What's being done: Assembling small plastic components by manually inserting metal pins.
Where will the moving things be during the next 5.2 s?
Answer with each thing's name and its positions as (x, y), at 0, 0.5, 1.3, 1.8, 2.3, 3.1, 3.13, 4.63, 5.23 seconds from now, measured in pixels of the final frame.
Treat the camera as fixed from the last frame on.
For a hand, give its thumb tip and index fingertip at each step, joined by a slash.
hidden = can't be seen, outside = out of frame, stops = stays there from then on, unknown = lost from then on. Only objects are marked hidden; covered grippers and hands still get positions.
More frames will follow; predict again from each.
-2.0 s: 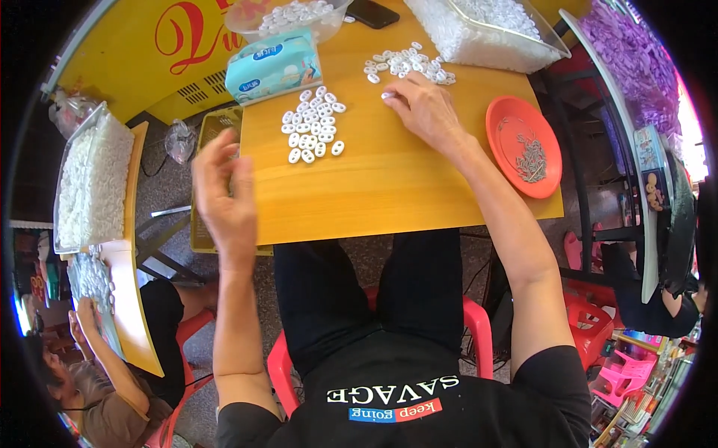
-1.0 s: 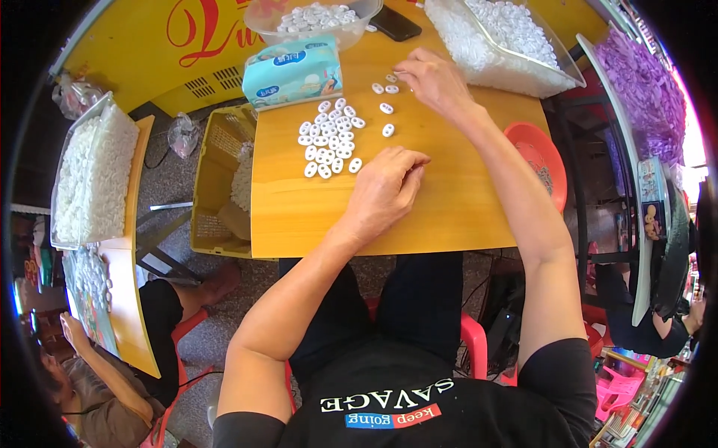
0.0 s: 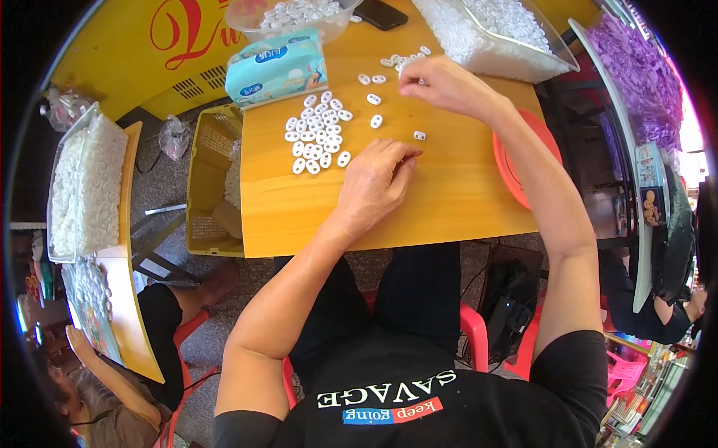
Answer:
white oval two-hole plastic piece: hidden hidden hidden (436, 107) (387, 118) stops
right hand: (406, 98)/(407, 95) (388, 70)/(386, 68) (412, 80)/(405, 70) (428, 74)/(422, 66) (416, 98)/(410, 90) (409, 79)/(404, 74) (410, 81)/(405, 76) (420, 75)/(425, 73) (412, 72)/(406, 68)

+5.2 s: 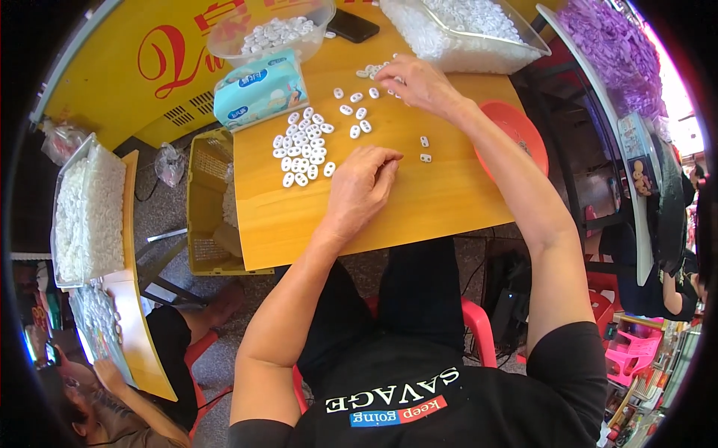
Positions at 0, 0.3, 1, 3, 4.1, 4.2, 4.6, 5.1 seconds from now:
right hand: (388, 80)/(382, 76) (387, 80)/(375, 78) (373, 77)/(363, 71) (374, 71)/(369, 68) (395, 67)/(384, 62) (391, 69)/(384, 65) (379, 71)/(379, 69) (400, 79)/(392, 79)

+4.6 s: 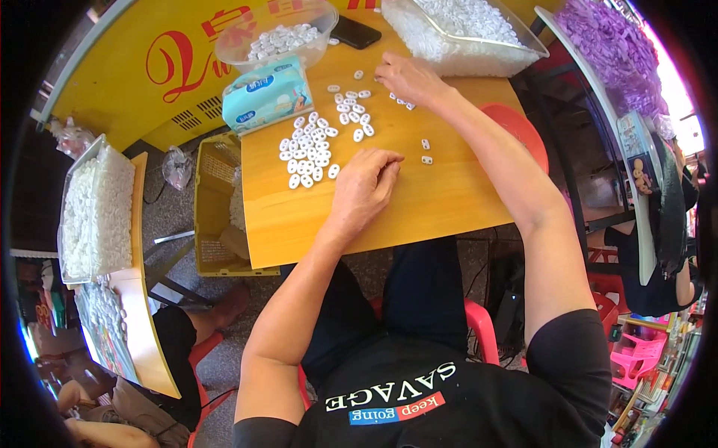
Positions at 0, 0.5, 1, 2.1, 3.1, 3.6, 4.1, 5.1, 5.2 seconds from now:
right hand: (383, 75)/(382, 74) (403, 84)/(395, 83) (412, 109)/(405, 103) (408, 98)/(405, 92) (410, 78)/(390, 66) (420, 77)/(408, 66) (398, 71)/(394, 64) (392, 82)/(394, 79) (400, 77)/(399, 73)

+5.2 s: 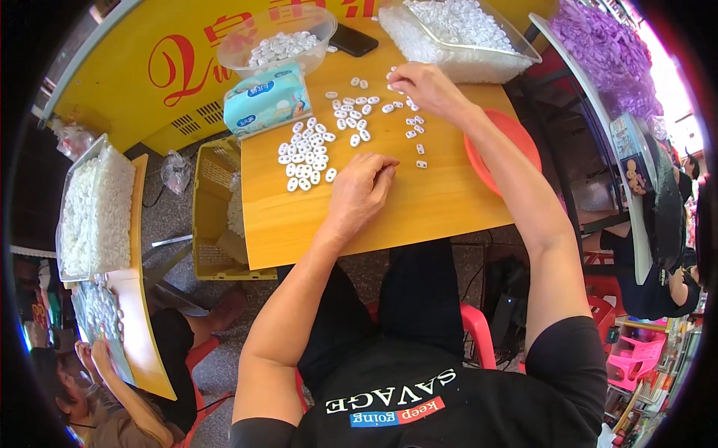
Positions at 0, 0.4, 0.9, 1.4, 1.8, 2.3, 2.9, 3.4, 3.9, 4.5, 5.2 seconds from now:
right hand: (394, 85)/(394, 81) (387, 90)/(383, 87) (392, 102)/(380, 92) (407, 91)/(395, 86) (418, 123)/(408, 118) (423, 109)/(422, 105) (406, 114)/(407, 113) (427, 124)/(424, 116) (410, 105)/(409, 102) (430, 107)/(426, 104) (425, 110)/(422, 107)

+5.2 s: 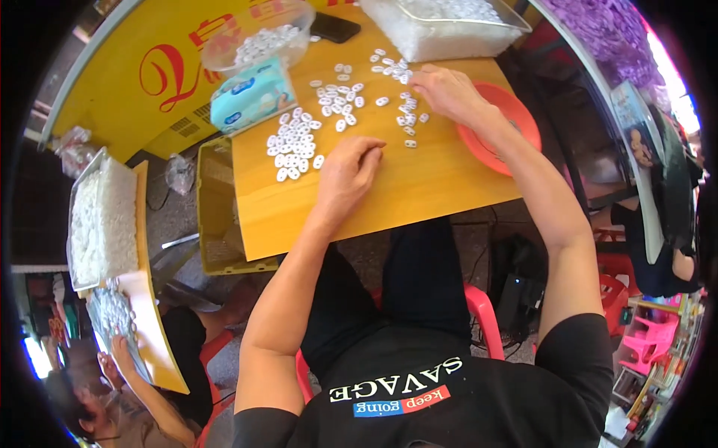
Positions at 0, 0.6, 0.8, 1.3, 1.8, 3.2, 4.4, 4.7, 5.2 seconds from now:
right hand: (415, 89)/(413, 87) (392, 82)/(390, 80) (413, 73)/(412, 70) (409, 76)/(410, 76) (393, 85)/(398, 85) (423, 88)/(413, 85) (402, 83)/(384, 73) (406, 82)/(386, 74) (384, 76)/(368, 65)

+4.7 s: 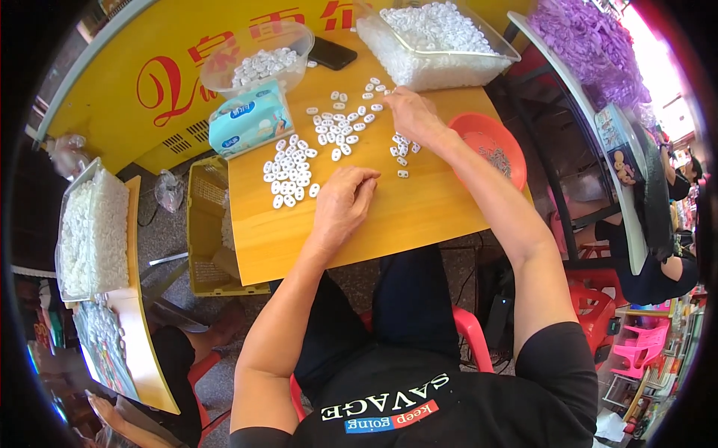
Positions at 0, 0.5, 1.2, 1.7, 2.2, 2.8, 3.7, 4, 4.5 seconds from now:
right hand: (398, 110)/(380, 101) (378, 104)/(362, 92) (373, 99)/(367, 94) (426, 112)/(412, 101) (415, 119)/(397, 106) (418, 105)/(405, 94) (417, 65)/(429, 52) (414, 53)/(426, 45) (397, 50)/(411, 45)

